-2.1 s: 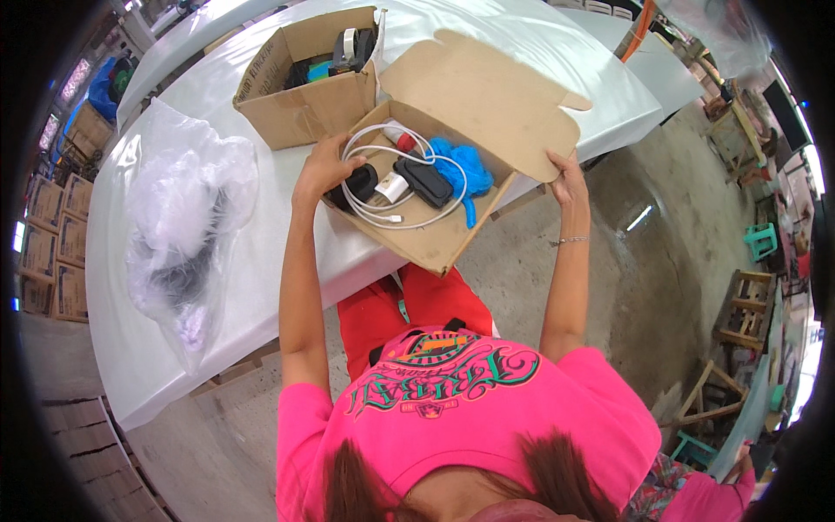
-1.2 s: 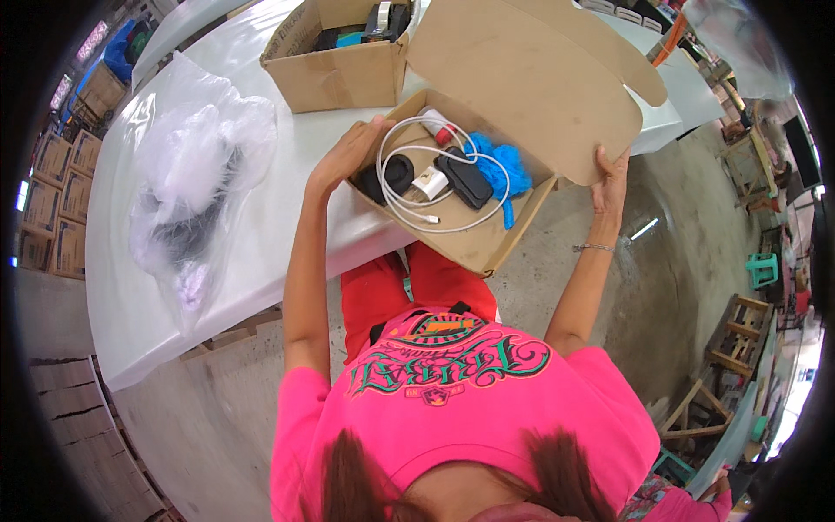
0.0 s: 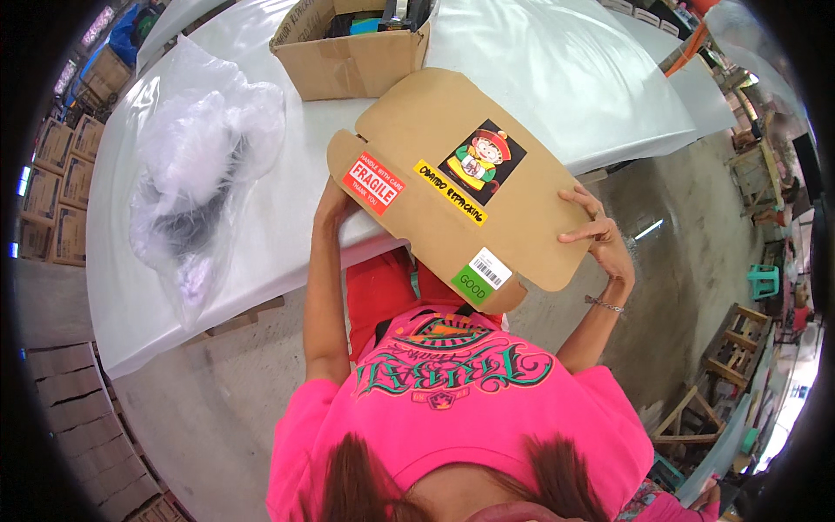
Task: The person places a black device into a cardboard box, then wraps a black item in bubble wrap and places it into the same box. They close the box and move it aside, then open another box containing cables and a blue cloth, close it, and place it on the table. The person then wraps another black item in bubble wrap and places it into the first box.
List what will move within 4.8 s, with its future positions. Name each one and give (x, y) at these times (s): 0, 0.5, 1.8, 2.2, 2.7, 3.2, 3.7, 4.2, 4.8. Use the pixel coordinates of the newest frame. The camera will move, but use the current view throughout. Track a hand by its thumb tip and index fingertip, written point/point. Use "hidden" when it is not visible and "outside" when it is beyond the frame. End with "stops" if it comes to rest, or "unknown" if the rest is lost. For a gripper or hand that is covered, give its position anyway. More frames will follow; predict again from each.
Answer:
flat cardboard mailer box with stickers: (459, 189) (460, 191) (453, 194) (441, 195) (446, 185) (444, 149) (446, 147) (443, 148) (442, 138)
left hand: (373, 161)/(375, 153) (369, 164)/(369, 157) (355, 195)/(350, 178) (380, 251)/(361, 230) (366, 244)/(353, 225) (346, 198)/(349, 175) (337, 201)/(339, 175) (366, 244)/(351, 189) (364, 229)/(351, 209)
right hand: (569, 251)/(566, 232) (569, 242)/(564, 226) (565, 205)/(567, 203) (555, 179)/(564, 189) (560, 156)/(559, 146) (563, 88)/(563, 84) (563, 89)/(561, 86) (564, 90)/(557, 95) (564, 90)/(552, 94)

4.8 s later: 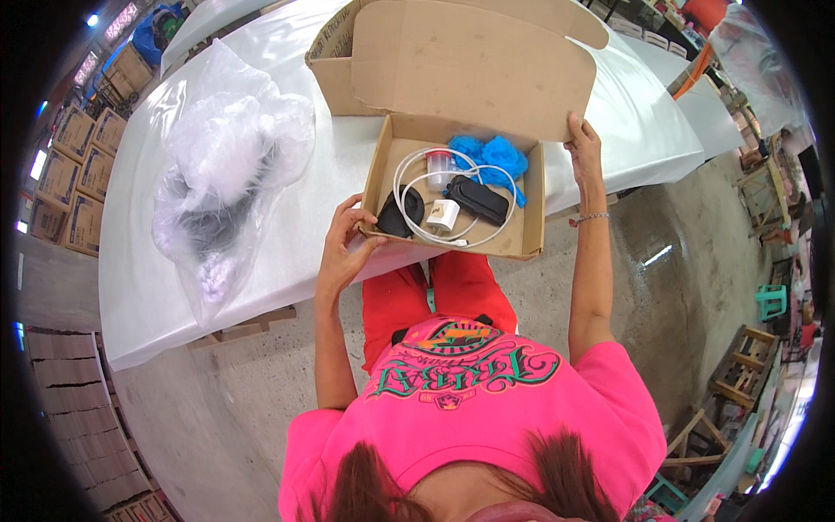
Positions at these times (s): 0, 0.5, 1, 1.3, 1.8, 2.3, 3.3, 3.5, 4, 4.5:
flat cardboard mailer box with stickers: (459, 157) (463, 162) (469, 154) (464, 161) (463, 158) (468, 157) (455, 155) (453, 153) (451, 155) (459, 187)
left hand: (384, 239)/(373, 220) (377, 198)/(363, 188) (390, 216)/(374, 201) (396, 236)/(366, 189) (400, 231)/(367, 184) (374, 91)/(358, 65) outside outside outside/(323, 1) (318, 229)/(329, 210)
right hand: (572, 113)/(561, 117) (566, 109)/(549, 114) (565, 109)/(551, 109) (556, 127)/(549, 120) (561, 124)/(544, 120) (559, 120)/(545, 111) (547, 112)/(531, 104) (543, 104)/(526, 97) (555, 106)/(532, 98) (590, 180)/(558, 176)

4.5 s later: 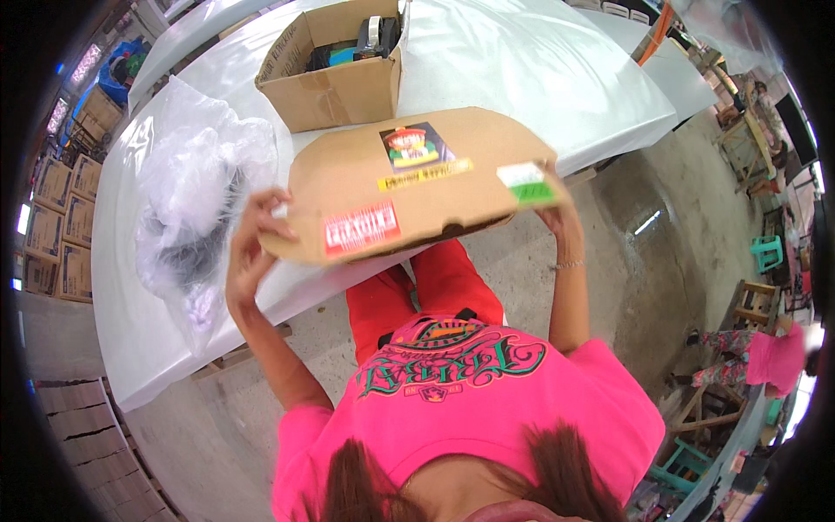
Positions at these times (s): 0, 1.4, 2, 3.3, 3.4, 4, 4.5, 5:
flat cardboard mailer box with stickers: (415, 185) (413, 198) (407, 193) (412, 167) (419, 114) outside (680, 16) (687, 18)
left hand: (280, 249)/(288, 229) (342, 239)/(318, 222) (329, 237)/(330, 228) (387, 215)/(383, 183) (378, 202)/(375, 160) (384, 188)/(398, 168) (393, 181)/(409, 164) (398, 180)/(414, 165)
right hand: (554, 157)/(522, 158) (462, 267)/(464, 226) (477, 251)/(456, 227) (479, 198)/(492, 147) (492, 172)/(512, 111) (593, 45)/(589, 3) (710, 85)/(697, 41) (716, 82)/(704, 39)

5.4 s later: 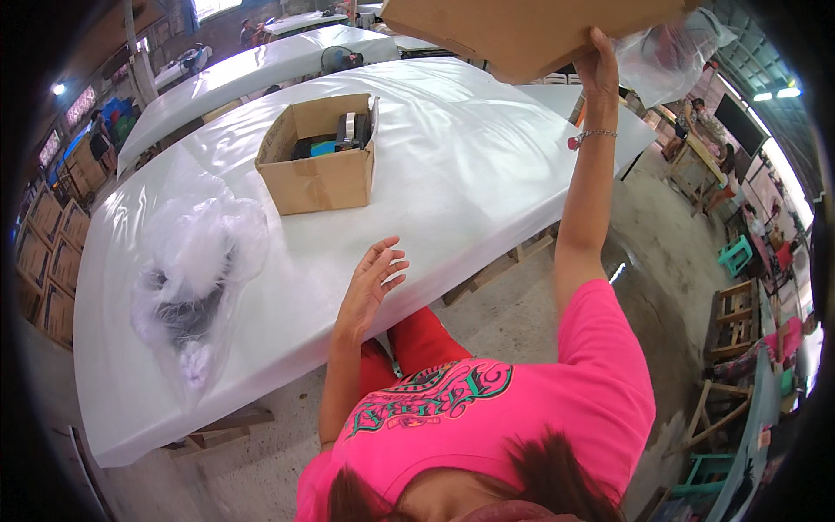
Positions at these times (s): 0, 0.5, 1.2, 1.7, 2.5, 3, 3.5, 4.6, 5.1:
flat cardboard mailer box with stickers: (535, 33) (414, 58) (313, 160) (273, 223) (305, 254) (306, 253) (304, 262) (298, 299) (336, 279)
left hand: (386, 250)/(396, 240) (368, 215)/(360, 192) (332, 188)/(277, 180) (286, 242)/(274, 228) (283, 310)/(277, 297) (264, 325)/(277, 308) (267, 324)/(277, 308) (272, 334)/(282, 318) (295, 320)/(306, 310)
right hand: (595, 30)/(585, 11) (466, 63)/(484, 33) (356, 117)/(364, 107) (331, 99)/(344, 78) (413, 87)/(416, 89) (408, 90)/(404, 103) (413, 94)/(412, 104) (352, 271)/(333, 257) (446, 265)/(429, 258)

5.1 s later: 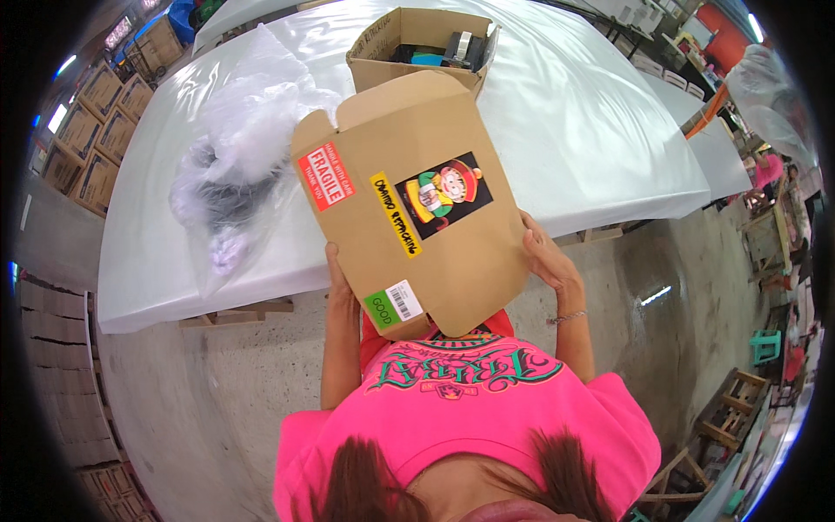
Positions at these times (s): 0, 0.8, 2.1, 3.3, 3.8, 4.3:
flat cardboard mailer box with stickers: (411, 209) (612, 166) (711, 149) stops
open cardboard carton holding a tape dispenser: (423, 50) (423, 50) (472, 84) (578, 109) stops
left hand: (347, 229)/(362, 221) (416, 187)/(416, 169) (398, 184)/(400, 170) (399, 180)/(400, 164) unknown
right hand: (526, 227)/(509, 210) (641, 207)/(630, 203) (472, 99)/(488, 92) (580, 149)/(618, 136) (554, 175)/(586, 160) (547, 171)/(558, 159)

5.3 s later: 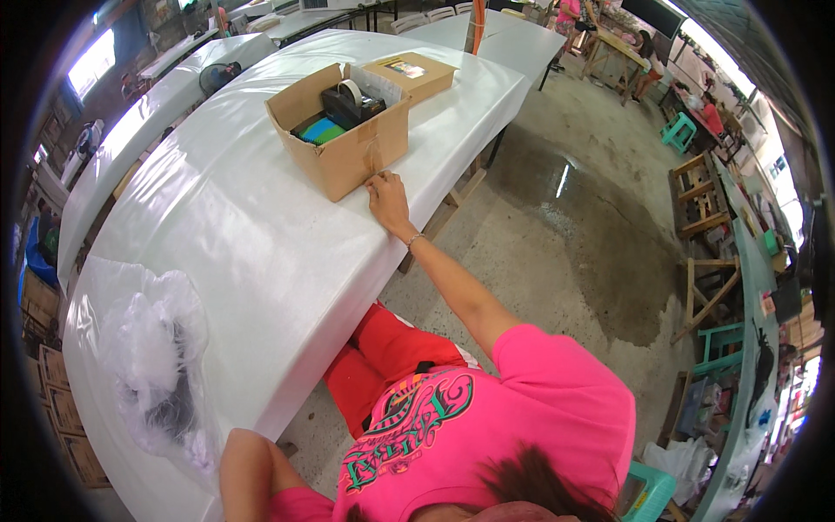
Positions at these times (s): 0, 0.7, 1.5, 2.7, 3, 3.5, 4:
clear plastic bag of bubble wrap and dark items: (154, 363) (154, 363) (154, 363) (154, 363) (154, 363) (156, 357) (159, 340)
left hand: outside outside (148, 384)/(132, 425) (140, 403)/(130, 428) (138, 410)/(131, 427) (135, 402)/(131, 429) (139, 369)/(123, 384)

